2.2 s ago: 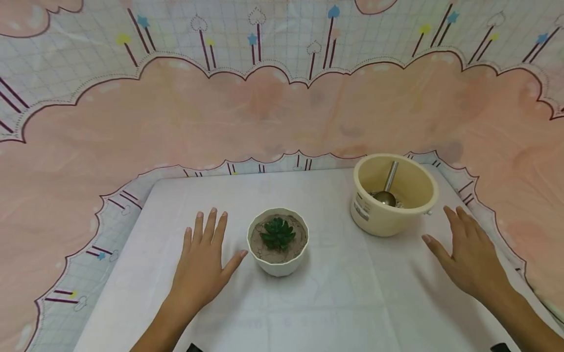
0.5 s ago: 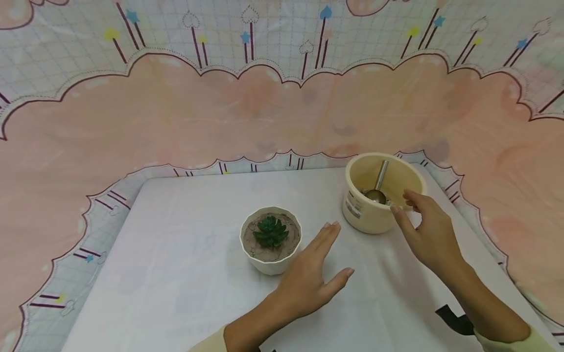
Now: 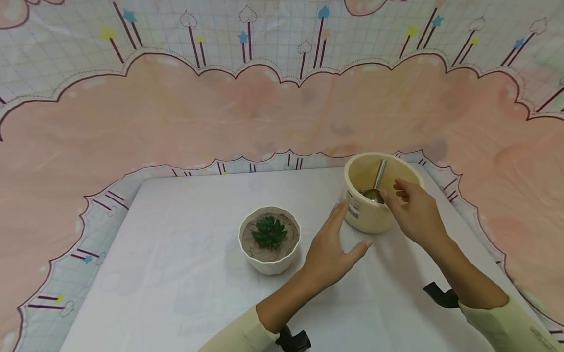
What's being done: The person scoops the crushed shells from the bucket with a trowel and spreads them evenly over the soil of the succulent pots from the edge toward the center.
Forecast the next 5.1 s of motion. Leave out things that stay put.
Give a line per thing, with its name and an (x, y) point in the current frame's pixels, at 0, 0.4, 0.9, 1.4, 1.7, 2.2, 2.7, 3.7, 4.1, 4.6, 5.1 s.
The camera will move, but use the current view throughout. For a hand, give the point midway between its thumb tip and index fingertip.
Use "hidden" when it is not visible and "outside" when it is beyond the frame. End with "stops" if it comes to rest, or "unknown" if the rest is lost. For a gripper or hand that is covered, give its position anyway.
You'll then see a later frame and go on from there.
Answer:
metal scoop trowel: (375, 191) (375, 191) (375, 191) (375, 191) (375, 191) (374, 189) (382, 172) (382, 180) (379, 179) (375, 177) (369, 178)
left hand: (352, 218) (360, 200) (362, 188) stops
right hand: (383, 185) (379, 178) (375, 177) (371, 171) (369, 173) (368, 170) (385, 148) (386, 161) (385, 161) (382, 157) (374, 160)

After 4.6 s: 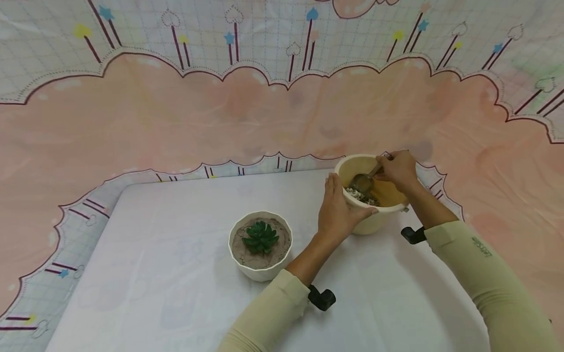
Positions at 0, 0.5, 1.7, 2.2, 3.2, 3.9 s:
metal scoop trowel: (365, 180) (359, 181) (361, 191) (362, 192) (367, 182) (370, 176)
scoopful of crushed shells: (357, 195) (357, 195) (360, 199) (357, 198) (357, 187) (359, 179)
right hand: (371, 160) (363, 162) (358, 176) (361, 176) (377, 165) (388, 161)

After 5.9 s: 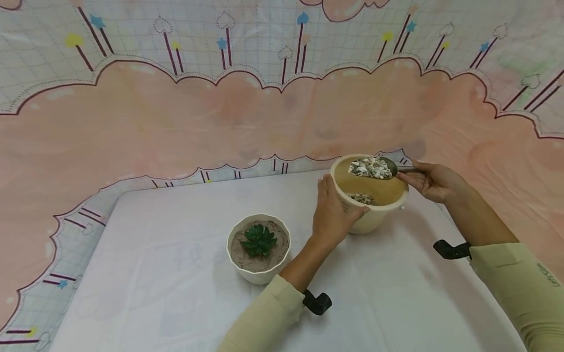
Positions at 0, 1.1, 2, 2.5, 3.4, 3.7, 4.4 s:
metal scoop trowel: (382, 168) (347, 190) (326, 220) (321, 230) (316, 228) (315, 226) (313, 225)
scoopful of crushed shells: (370, 168) (335, 192) (314, 222) (310, 233) (305, 232) (304, 230) (302, 228)
left hand: (342, 189) (283, 201) (242, 240) (241, 248) stops
right hand: (403, 163) (371, 179) (352, 200) (346, 213) (341, 212) (342, 210) (341, 207)

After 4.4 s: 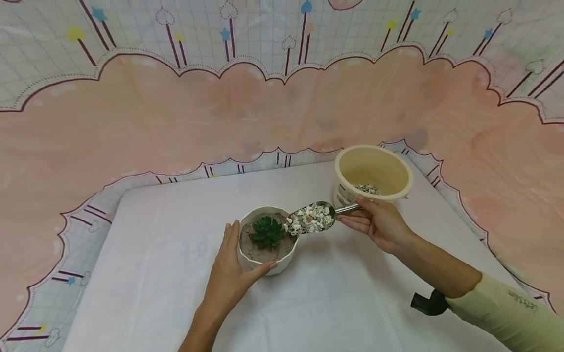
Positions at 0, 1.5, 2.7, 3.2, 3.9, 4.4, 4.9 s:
metal scoop trowel: (319, 216) (316, 209) (313, 205) stops
scoopful of crushed shells: (308, 220) (307, 214) (303, 210) (302, 211) (299, 213) stops
right hand: (346, 198) (342, 188) (339, 184) (338, 184) (334, 185) stops

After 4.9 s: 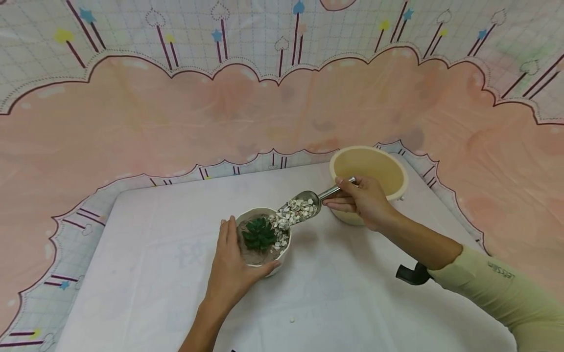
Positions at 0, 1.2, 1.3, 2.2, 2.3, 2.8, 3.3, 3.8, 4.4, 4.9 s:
scoopful of crushed shells: (292, 215) (289, 219) (289, 220) (289, 220) (288, 220) (286, 222) (284, 228) (283, 231) stops

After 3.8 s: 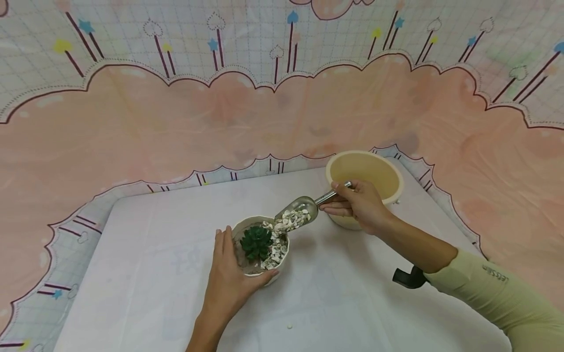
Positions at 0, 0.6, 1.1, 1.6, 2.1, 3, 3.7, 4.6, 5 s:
scoopful of crushed shells: (279, 236) (279, 237) (279, 237) (279, 238) (279, 239) (279, 243) (279, 246) stops

